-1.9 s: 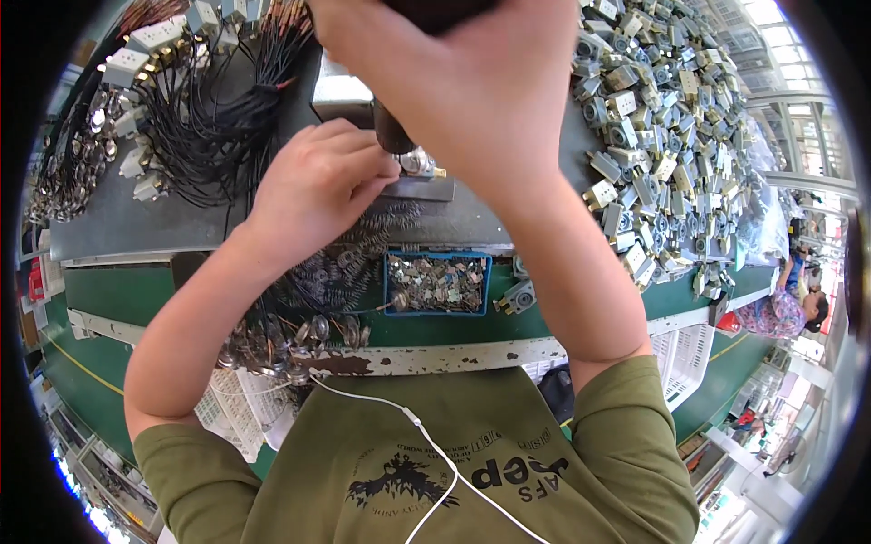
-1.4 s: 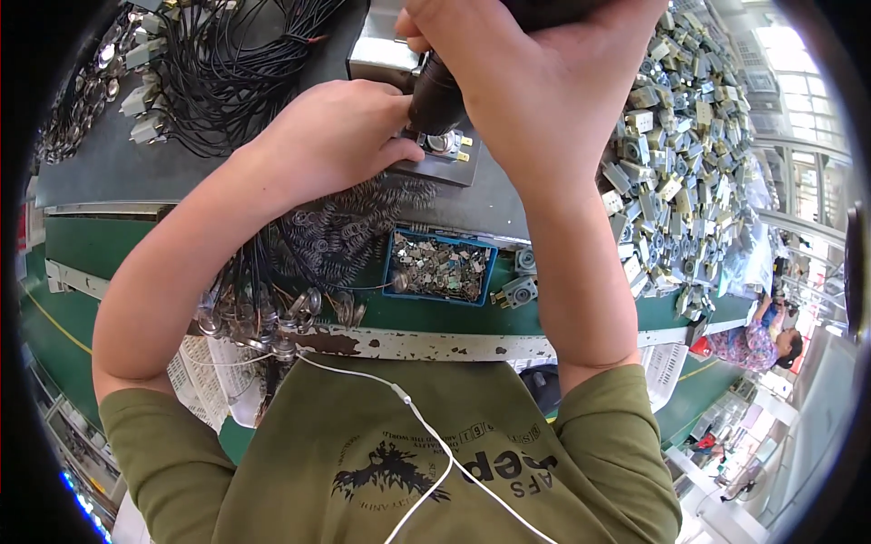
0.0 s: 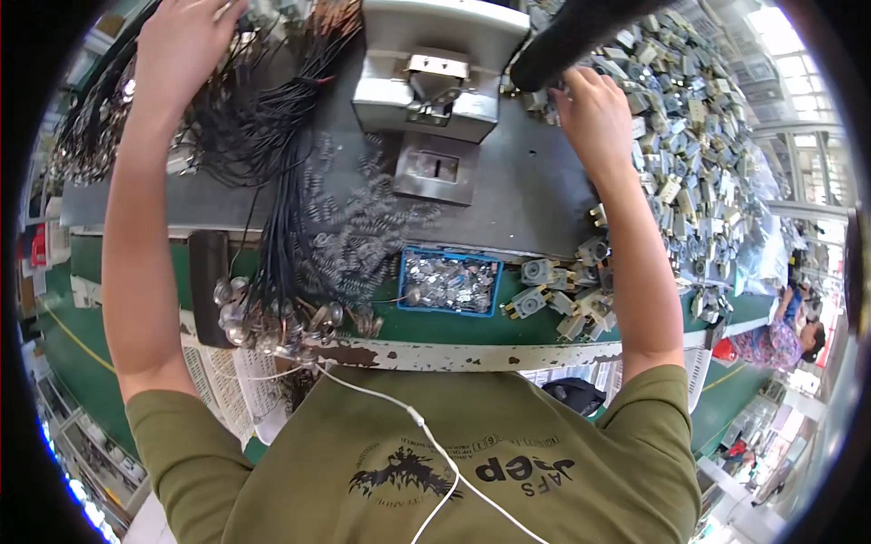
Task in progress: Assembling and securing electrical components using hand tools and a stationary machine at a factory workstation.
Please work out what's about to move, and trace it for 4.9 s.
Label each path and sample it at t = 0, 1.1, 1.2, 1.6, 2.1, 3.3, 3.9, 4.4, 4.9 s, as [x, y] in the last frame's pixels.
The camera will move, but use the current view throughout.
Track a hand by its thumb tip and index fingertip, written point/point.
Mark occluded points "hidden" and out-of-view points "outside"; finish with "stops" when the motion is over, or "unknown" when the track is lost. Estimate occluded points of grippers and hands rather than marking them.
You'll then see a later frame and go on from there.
grey thermostat housing: [561, 95] [519, 202] [504, 194] [505, 190] [498, 195] [443, 168] stops
metal sensor disc with black lead: hidden hidden hidden hidden hidden [333, 311] [351, 322] [393, 320] [394, 328]
left hand: outside [347, 138]/[347, 122] [345, 145]/[347, 128] [342, 147]/[343, 130] [343, 147]/[345, 132] [280, 217]/[295, 204] [291, 278]/[297, 277] [298, 294]/[307, 291] [303, 312]/[323, 298]
right hand: [559, 92]/[561, 71] [531, 207]/[513, 172] [508, 208]/[504, 170] [501, 210]/[504, 167] [504, 206]/[497, 158] [365, 267]/[363, 251] [341, 256]/[350, 252] [356, 245]/[350, 235] [371, 253]/[358, 230]

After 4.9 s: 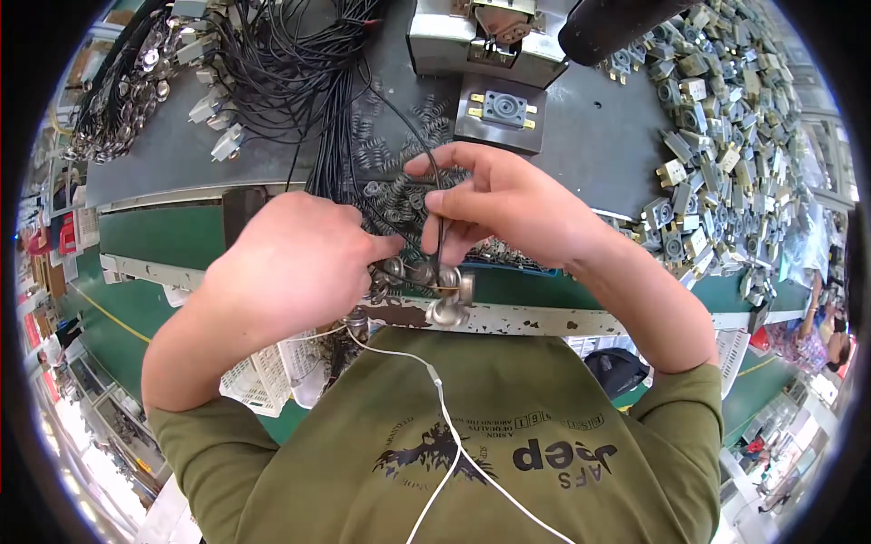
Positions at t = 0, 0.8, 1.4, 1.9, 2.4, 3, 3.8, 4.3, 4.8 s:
metal sensor disc with black lead: [450, 283] [492, 227] [486, 221] [532, 192] [586, 159] [535, 148] [587, 119] [564, 141] [524, 183]
left hand: [348, 267]/[370, 252] [382, 146]/[402, 119] [494, 112]/[493, 100] [457, 175]/[462, 156] [487, 154]/[491, 140] [464, 133]/[461, 114] [475, 150]/[481, 134] [457, 158]/[465, 147] [490, 186]/[475, 155]
right hand: [427, 198]/[410, 176] [501, 241]/[472, 152] [490, 239]/[476, 192] [527, 207]/[517, 182] [567, 176]/[572, 130] [551, 141]/[504, 121] [593, 132]/[575, 104] [557, 157]/[550, 116] [531, 188]/[508, 156]

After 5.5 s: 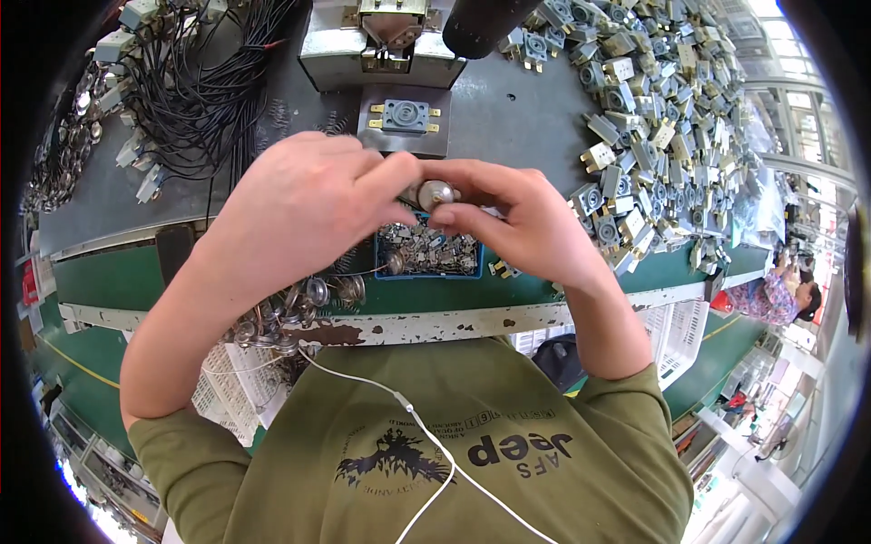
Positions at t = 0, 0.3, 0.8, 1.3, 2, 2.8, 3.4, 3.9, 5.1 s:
black electric screwdriver: [487, 19] [487, 19] outside outside outside outside outside outside [531, 10]
metal sensor disc with black lead: [435, 194] [421, 92] [402, 108] [388, 113] [379, 116] [390, 113] [380, 118] [391, 112] [387, 121]
left hand: [392, 216]/[392, 190] [397, 134]/[411, 101] [387, 130]/[399, 104] [389, 138]/[406, 110] [390, 139]/[407, 112] [390, 135]/[407, 109] [388, 139]/[404, 111] [388, 133]/[398, 106] [383, 136]/[396, 107]
right hand: [448, 208]/[425, 163] [560, 131]/[566, 64] unknown

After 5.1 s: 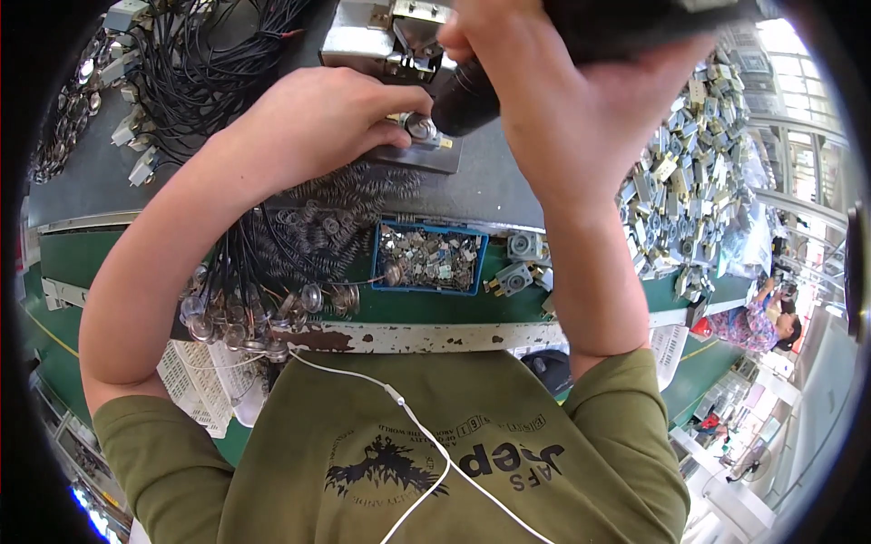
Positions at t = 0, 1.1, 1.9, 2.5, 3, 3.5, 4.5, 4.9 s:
black electric screwdriver: [578, 34] outside [605, 17] [577, 9] outside outside outside [582, 5]
grey thermostat housing: [423, 133] [417, 115] [439, 122] [443, 122] [431, 118] stops
metal sensor disc with black lead: [421, 128] [423, 111] [435, 119] [437, 118] [428, 113] stops
left hand: [399, 137]/[415, 108] [432, 275]/[444, 266] [384, 136]/[386, 128] [383, 141]/[383, 133] [385, 141]/[386, 134] [390, 143]/[390, 133] [392, 145]/[394, 134] [387, 139]/[384, 130]

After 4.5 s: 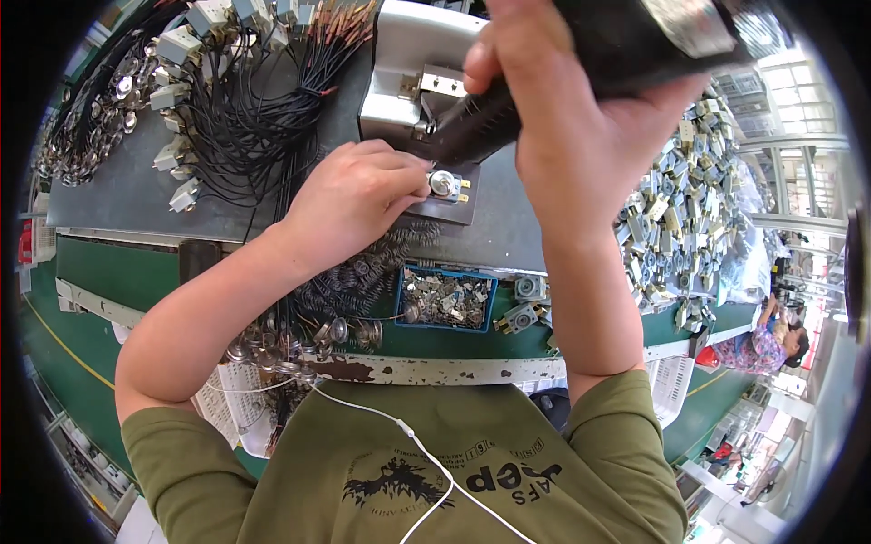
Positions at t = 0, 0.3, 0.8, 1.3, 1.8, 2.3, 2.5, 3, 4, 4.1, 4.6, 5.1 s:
black electric screwdriver: [592, 61] [567, 82] [537, 75] [519, 73] [526, 77] [580, 119] [590, 112] [593, 64] stops
grey thermostat housing: [445, 186] [449, 190] [452, 188] [455, 190] [437, 192] [456, 192] [462, 211] [157, 45] hidden hidden hidden hidden
metal sensor disc with black lead: [442, 182] [446, 186] [449, 186] [451, 187] [434, 190] [455, 190] [451, 206] hidden hidden hidden hidden hidden
grey thermostat housing: hidden hidden hidden hidden hidden hidden hidden [599, 190] [460, 200] [455, 194] [437, 188] [437, 188]
tangled metal coil springs: hidden hidden hidden hidden hidden hidden hidden hidden [354, 157] [357, 156] [389, 141] [387, 159]
left hand: [412, 202]/[415, 192] [409, 196]/[407, 189] [410, 197]/[409, 190] [410, 198]/[409, 190] [410, 193]/[403, 163] [422, 198]/[433, 169] [413, 213]/[440, 190] [156, 28]/[150, 6] [340, 150]/[354, 131] [341, 155]/[356, 135] [379, 153]/[398, 125] [385, 175]/[399, 146]
right hand: [479, 5]/outside [454, 37]/outside [467, 5]/outside [440, 17]/outside [387, 58]/[448, 13] outside [629, 34]/[683, 19] [595, 200]/[598, 177] [457, 212]/[450, 178] [453, 212]/[446, 175] [392, 199]/[405, 146] [415, 169]/[412, 151]

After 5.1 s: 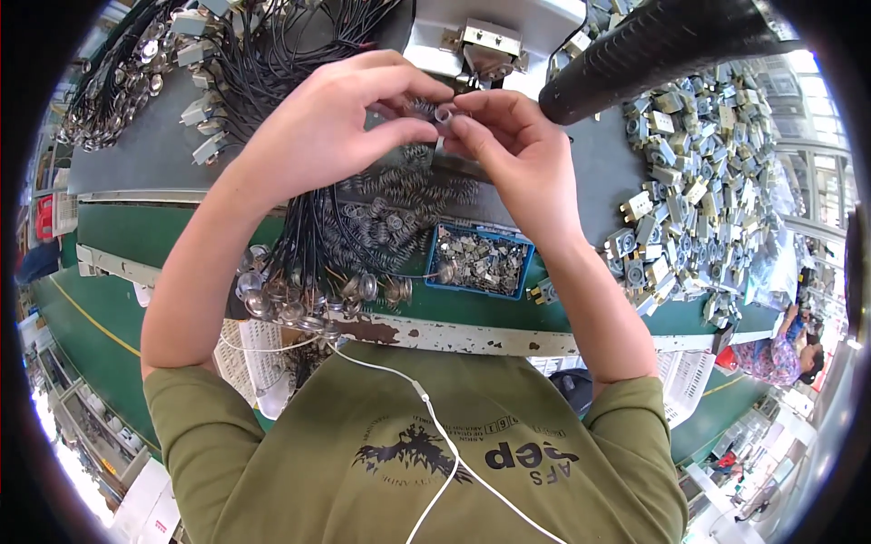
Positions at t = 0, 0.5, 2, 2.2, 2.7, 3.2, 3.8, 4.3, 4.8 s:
tangled metal coil springs: [427, 109] [442, 119] [407, 137] [412, 139] [413, 141] [397, 110] [407, 131] stops
left hand: [425, 124]/[440, 95] [411, 121]/[436, 106] [403, 143]/[418, 127] [397, 142]/[416, 126] [396, 144]/[415, 127] [394, 130]/[418, 107] [398, 140]/[417, 121] unknown
right hand: [457, 120]/[453, 103] [461, 139]/[469, 139] [496, 257]/[471, 232] [481, 245]/[449, 225] [465, 247]/[444, 235] [458, 205]/[439, 181] [483, 247]/[460, 236] [493, 241]/[468, 231] [522, 255]/[484, 232]

